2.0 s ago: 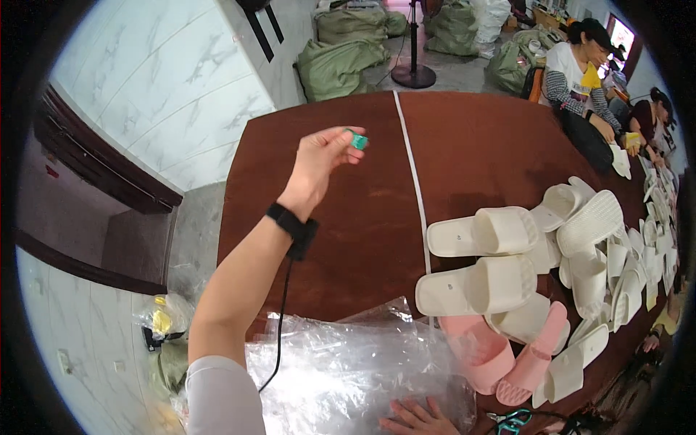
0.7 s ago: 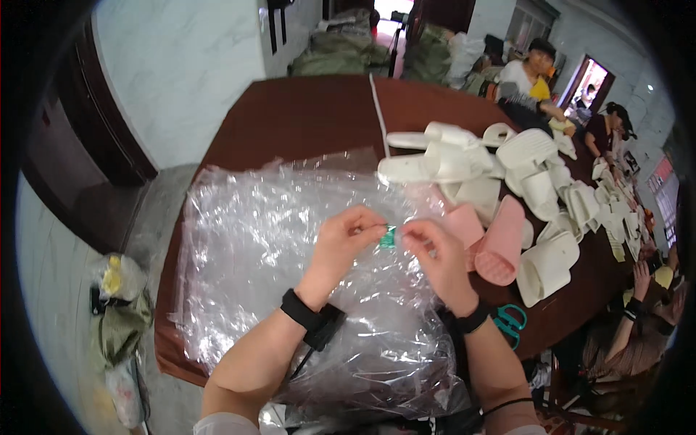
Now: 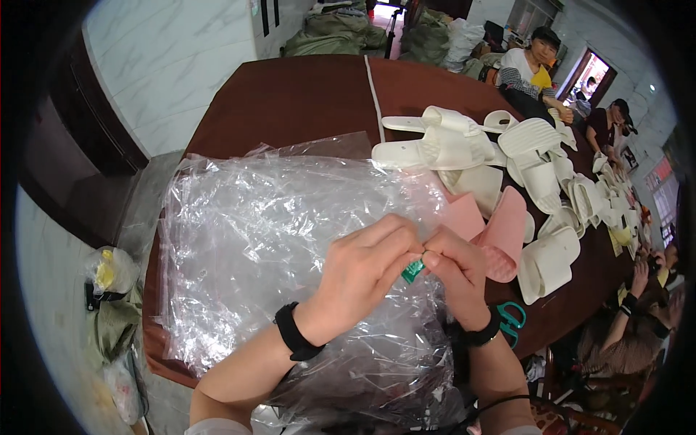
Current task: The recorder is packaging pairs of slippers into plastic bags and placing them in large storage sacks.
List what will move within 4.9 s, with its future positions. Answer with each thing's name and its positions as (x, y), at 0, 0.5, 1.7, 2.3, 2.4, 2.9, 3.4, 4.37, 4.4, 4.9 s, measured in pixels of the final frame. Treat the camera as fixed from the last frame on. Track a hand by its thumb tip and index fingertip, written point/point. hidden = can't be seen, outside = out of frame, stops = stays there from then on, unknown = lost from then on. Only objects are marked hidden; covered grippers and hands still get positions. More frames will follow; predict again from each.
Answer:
small green candy packet: (413, 270) (420, 269) (411, 244) (387, 241) (381, 243) (416, 247) (450, 384) (563, 302) (566, 300) (591, 271)
left hand: (412, 257)/(415, 250) (422, 254)/(423, 246) (406, 238)/(409, 234) (372, 233)/(377, 228) (369, 238)/(374, 233) (400, 242)/(406, 240) (421, 395)/(410, 370) (405, 429)/(431, 428) (391, 431)/(425, 423) (370, 223)/(377, 211)
right hand: (422, 260)/(425, 266) (436, 254)/(430, 257) (415, 254)/(419, 246) (401, 260)/(404, 241) (396, 260)/(401, 244) (418, 259)/(426, 247) (440, 366)/(440, 353) (456, 413)/(469, 414) (453, 408)/(467, 411) (595, 281)/(581, 281)

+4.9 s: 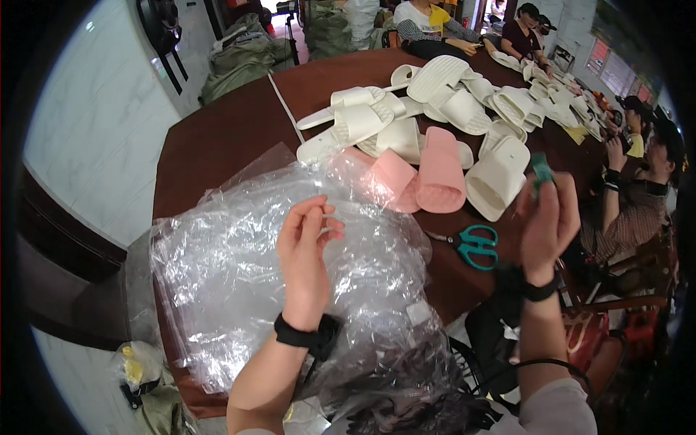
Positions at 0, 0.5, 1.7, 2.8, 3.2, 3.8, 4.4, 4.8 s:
stack of clear plastic bags: (277, 277) (277, 277) (285, 275) (283, 257) stops
pink slipper: (383, 177) (383, 177) (383, 177) (386, 167) (422, 123) (428, 123) stops
pink slipper: (440, 171) (440, 171) (440, 171) (459, 157) (483, 119) (480, 134) stops
white slipper: (497, 178) (497, 178) (497, 178) (497, 178) (521, 168) (524, 181) stops
white cloth: hidden hidden hidden hidden hidden (573, 332) (518, 336) (551, 341)
left hand: (319, 214)/(322, 202) (332, 216)/(342, 208) unknown
right hand: (549, 179)/(535, 185) (515, 341)/(522, 338) (381, 283)/(389, 224) (409, 190)/(383, 167) (455, 139)/(435, 117) (504, 289)/(510, 267) (525, 342)/(537, 334) (553, 342)/(560, 334)

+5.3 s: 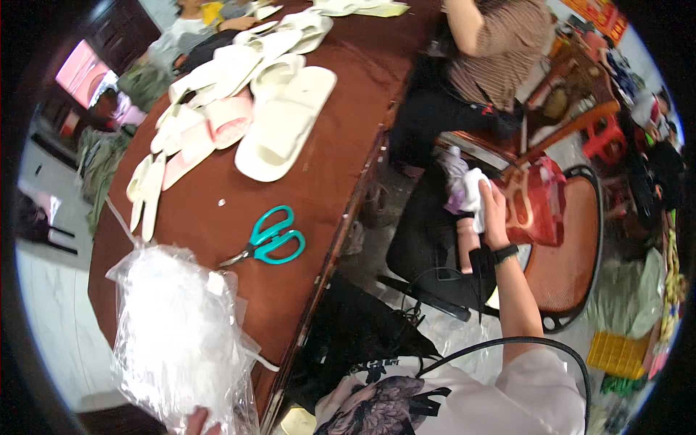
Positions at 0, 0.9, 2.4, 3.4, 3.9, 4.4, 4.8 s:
white cloth: (474, 194) (184, 344) stops
pink thermos bottle: (468, 248) (475, 252) (262, 434) (314, 432) outside outside outside
pink thermos lid: (465, 225) hidden outside (185, 403) (323, 285) (322, 283) (327, 275)
left hand: outside/(215, 424) (207, 359)/(179, 338) (326, 410)/(255, 358) outside/(265, 400) outside outside unknown
right hand: (484, 184)/(477, 183) (469, 223)/(476, 213) outside outside/(136, 303) (348, 238)/(283, 254) (341, 246)/(285, 261) (345, 243)/(292, 256)

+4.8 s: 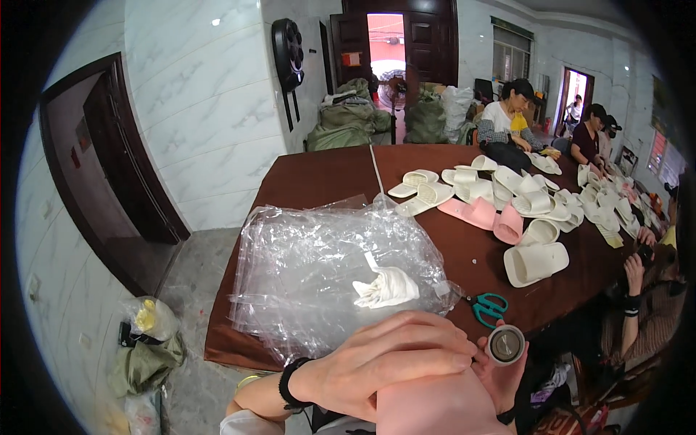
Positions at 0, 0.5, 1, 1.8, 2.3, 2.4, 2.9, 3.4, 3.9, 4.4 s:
pink thermos bottle: (435, 406) (439, 410) (448, 411) (439, 388) (433, 367) (431, 364) (433, 363) (449, 344) (457, 345) (461, 341)
pink thermos lid: (506, 345) (506, 345) (506, 349) (506, 344) (505, 341) (504, 340) (500, 336) (488, 322) stops
left hand: (438, 402)/(459, 361) (436, 419)/(476, 360) (443, 416)/(488, 356) (445, 376)/(469, 344) (437, 354)/(456, 329) (435, 351)/(454, 326) (429, 377)/(463, 314) (446, 376)/(462, 316) (449, 373)/(463, 319) (452, 368)/(463, 317)
right hand: (527, 339)/(499, 321) (528, 340)/(501, 323) (531, 344)/(505, 324) (528, 339)/(500, 322) (523, 336)/(493, 319) (522, 336)/(492, 319) (531, 327)/(501, 309) (490, 355)/(477, 300) (474, 345)/(486, 302) (479, 341)/(485, 299)

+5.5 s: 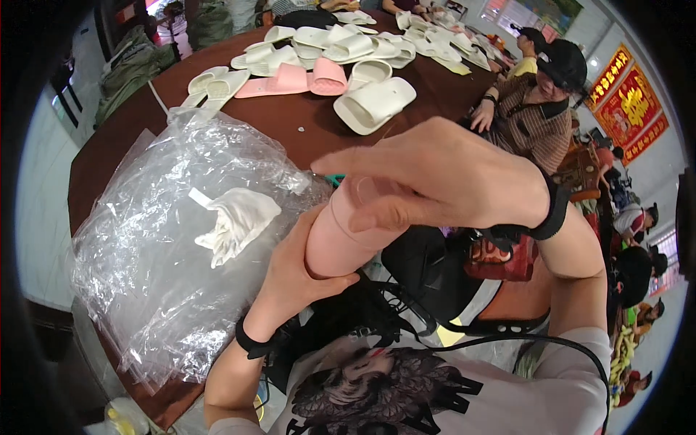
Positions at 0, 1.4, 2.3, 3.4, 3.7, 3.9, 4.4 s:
pink thermos bottle: (343, 234) (359, 252) (470, 271) (458, 276) (449, 276) (444, 286) (457, 269)
pink thermos lid: (375, 199) (390, 233) hidden hidden hidden hidden (471, 249)
left hand: (355, 280)/(328, 203) (377, 293)/(350, 207) (301, 242)/(306, 223) (314, 248)/(318, 228) (297, 233)/(302, 215) (288, 229)/(293, 213) (288, 218)/(292, 204)
right hand: (383, 221)/(331, 168) (381, 267)/(353, 205) (469, 267)/(481, 252) (456, 262)/(460, 253) (443, 255)/(450, 250) (437, 263)/(443, 259) (406, 214)/(402, 204)

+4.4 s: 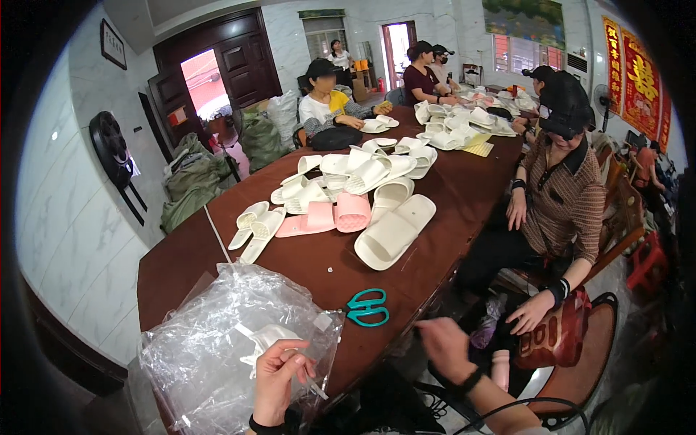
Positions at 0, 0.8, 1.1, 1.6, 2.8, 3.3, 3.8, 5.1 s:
stack of clear plastic bags: (234, 353) (234, 353) (234, 353) (234, 353) (234, 353) (253, 350) (234, 351) (225, 338)
white cloth: (269, 344) (276, 346) (279, 345) hidden (481, 429) (465, 370) hidden hidden
left hand: (302, 354)/(307, 343) outside outside (272, 424)/(253, 397) (232, 392)/(219, 368) (242, 400)/(225, 376) (231, 392)/(216, 367) (252, 409)/(237, 402)
right hand: (426, 335)/(420, 327) (306, 357)/(294, 337) (304, 338)/(299, 329) outside (466, 418)/(444, 408) (469, 330)/(468, 317) (280, 321)/(266, 303) (276, 370)/(259, 347)

